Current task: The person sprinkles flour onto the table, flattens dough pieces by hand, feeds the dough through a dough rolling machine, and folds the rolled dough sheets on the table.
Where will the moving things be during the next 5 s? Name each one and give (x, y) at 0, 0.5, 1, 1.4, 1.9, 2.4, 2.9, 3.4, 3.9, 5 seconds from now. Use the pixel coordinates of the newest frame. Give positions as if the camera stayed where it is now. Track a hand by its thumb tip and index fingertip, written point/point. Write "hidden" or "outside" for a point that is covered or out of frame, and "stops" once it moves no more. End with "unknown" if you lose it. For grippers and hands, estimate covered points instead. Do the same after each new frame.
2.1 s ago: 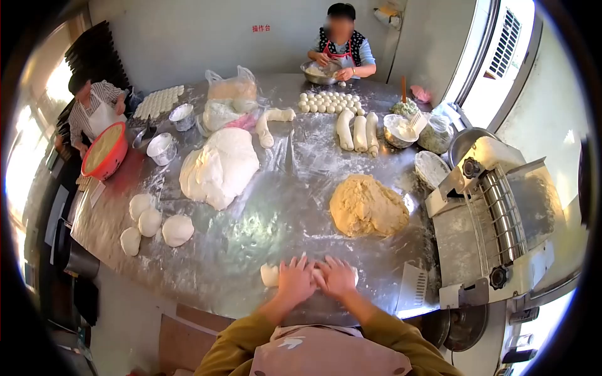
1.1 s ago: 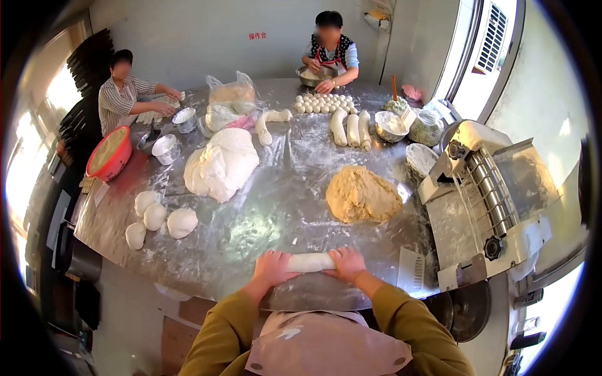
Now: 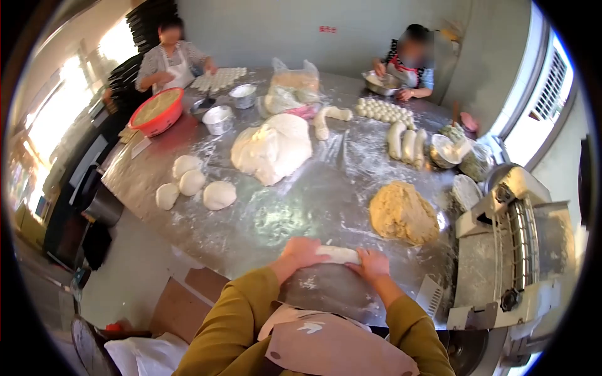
white dough log: (334, 254) (337, 272) (341, 262) (340, 274) (330, 272) (335, 251) (366, 157) (385, 138) stops
white dough piece: (219, 195) (219, 195) (219, 195) (219, 195) (219, 195) (219, 195) (219, 195) (219, 195) (219, 195) (247, 205)
left hand: (328, 258)/(315, 250) (345, 265)/(340, 250) (342, 265)/(332, 260) (320, 280)/(322, 258) (326, 288)/(327, 257) (348, 253)/(349, 244) (379, 137)/(377, 135) (387, 161)/(375, 141) (357, 172)/(348, 162) (254, 207)/(239, 190)
right hand: (350, 267)/(359, 252) (345, 268)/(350, 257) (353, 266)/(361, 258) (360, 291)/(368, 270) (353, 276)/(364, 260) (378, 246)/(384, 241) (380, 273)/(385, 271) (379, 273)/(385, 268) (380, 273)/(383, 271) (394, 256)/(395, 257)

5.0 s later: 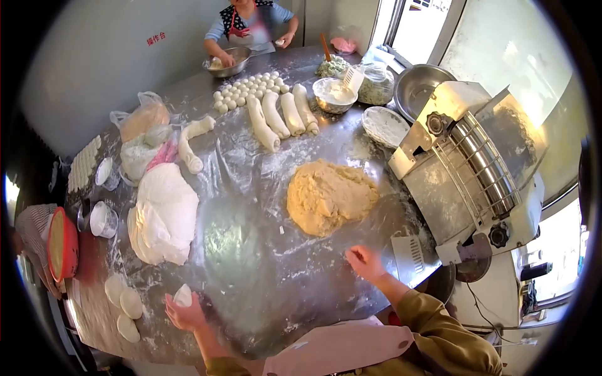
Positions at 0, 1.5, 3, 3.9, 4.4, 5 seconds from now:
white dough piece: (183, 299) (223, 285) stops
shallow flour bowl: (387, 127) (354, 131) (399, 230) (402, 217) (372, 164) (373, 126)
left hand: (190, 296)/(166, 294) (235, 292)/(209, 288) (314, 307)/(296, 295) (374, 277)/(362, 248) (369, 277)/(358, 251) (328, 277)/(302, 261)
right hand: (348, 253)/(351, 253) (363, 161)/(360, 159) (409, 258)/(416, 247) (411, 248)/(414, 237) (386, 184)/(380, 178) (378, 134)/(370, 140)

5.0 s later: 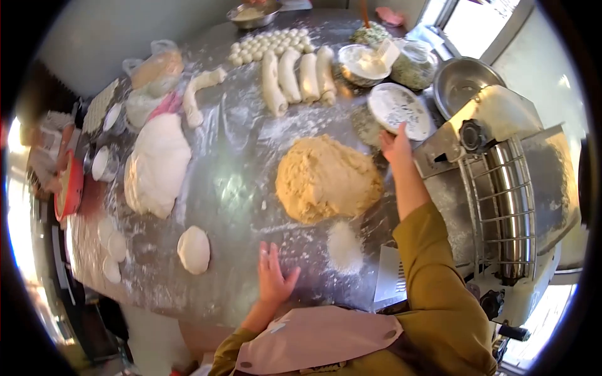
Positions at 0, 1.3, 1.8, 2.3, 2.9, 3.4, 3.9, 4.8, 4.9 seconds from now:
white dough piece: (194, 250) (183, 272) (251, 267) (261, 275) (262, 249) (266, 261) (270, 269) (277, 260) (275, 261)
left hand: (296, 270)/(273, 247) (176, 273)/(172, 264) (246, 286)/(233, 263) (262, 276)/(259, 255) (257, 252)/(246, 224) (254, 274)/(235, 254) (259, 306)/(255, 288) (271, 285)/(253, 255) (265, 279)/(242, 252)
right hand: (402, 122)/(393, 126) (264, 262)/(276, 244) (263, 270)/(270, 264) (250, 280)/(254, 258) (258, 253)/(272, 229) (264, 277)/(266, 258) (295, 283)/(283, 271) (271, 269)/(282, 255) (270, 271)/(278, 259)

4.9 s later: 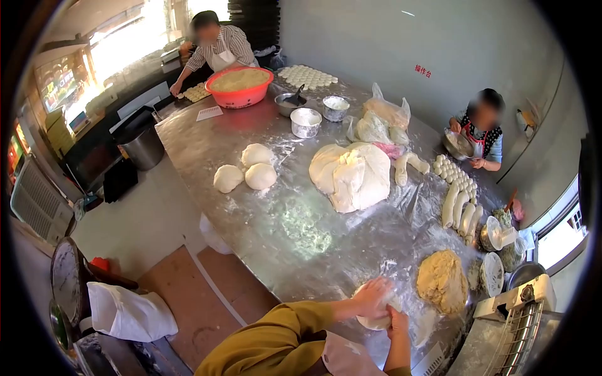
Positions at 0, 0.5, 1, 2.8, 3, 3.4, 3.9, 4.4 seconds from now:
white dough piece: (377, 305) (378, 305) (446, 302) (518, 352) (518, 352) (515, 352) (503, 351) (485, 349)
left hand: (387, 309)/(390, 281) (374, 296)/(369, 285) (380, 295)/(380, 299) (482, 347)/(480, 348) (494, 340)/(495, 346) (495, 341)/(495, 347) (486, 339)/(489, 341) (468, 332)/(468, 335)
right hand: (389, 307)/(391, 304) (376, 307)/(392, 294) (466, 305)/(475, 288) unknown

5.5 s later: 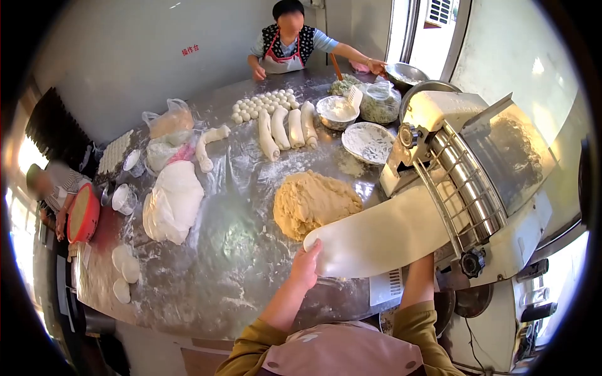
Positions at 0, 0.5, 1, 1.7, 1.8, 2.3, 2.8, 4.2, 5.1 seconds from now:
white dough piece: (386, 235) (328, 259) (255, 289) (247, 291) (250, 291) (258, 292) (265, 284) (276, 287) (272, 287)
left hand: (318, 241)/(324, 238) (263, 260)/(268, 256) (207, 288)/(209, 287) (234, 281)/(223, 264) (248, 279)/(236, 258) (263, 283)/(250, 269) (272, 263)/(260, 257) (265, 288)/(260, 283) (278, 291)/(271, 271)
right hand: (438, 213)/(426, 203) (391, 225)/(374, 215) (316, 263)/(300, 254) (291, 284)/(300, 268) (297, 287)/(306, 274) (273, 305)/(287, 296) (285, 289)/(292, 288) (290, 282)/(310, 280) (283, 279)/(301, 281)

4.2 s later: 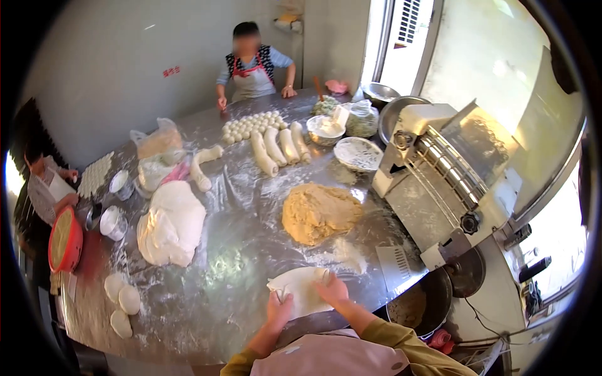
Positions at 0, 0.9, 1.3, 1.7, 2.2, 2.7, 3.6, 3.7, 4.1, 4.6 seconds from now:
white dough piece: (300, 291) (296, 292) (295, 294) (293, 282) (381, 156) (492, 109) (476, 153) (476, 153) (476, 153) (471, 159)
left hand: (290, 295)/(282, 291) (305, 294)/(295, 276) (305, 303)/(291, 284) (290, 300)/(274, 284) (295, 308)/(280, 293) (314, 299)/(297, 285) (414, 232)/(405, 218) (415, 225)/(408, 217) (424, 195)/(431, 200) (424, 191)/(435, 185)
right hand: (315, 283)/(330, 279) (306, 282)/(321, 282) (304, 289)/(319, 284) (292, 271)/(303, 263) (388, 122)/(392, 109) (489, 77)/(488, 73) (507, 142)/(506, 135) (524, 150)/(524, 144) (508, 263)/(507, 262) (480, 288)/(480, 290)

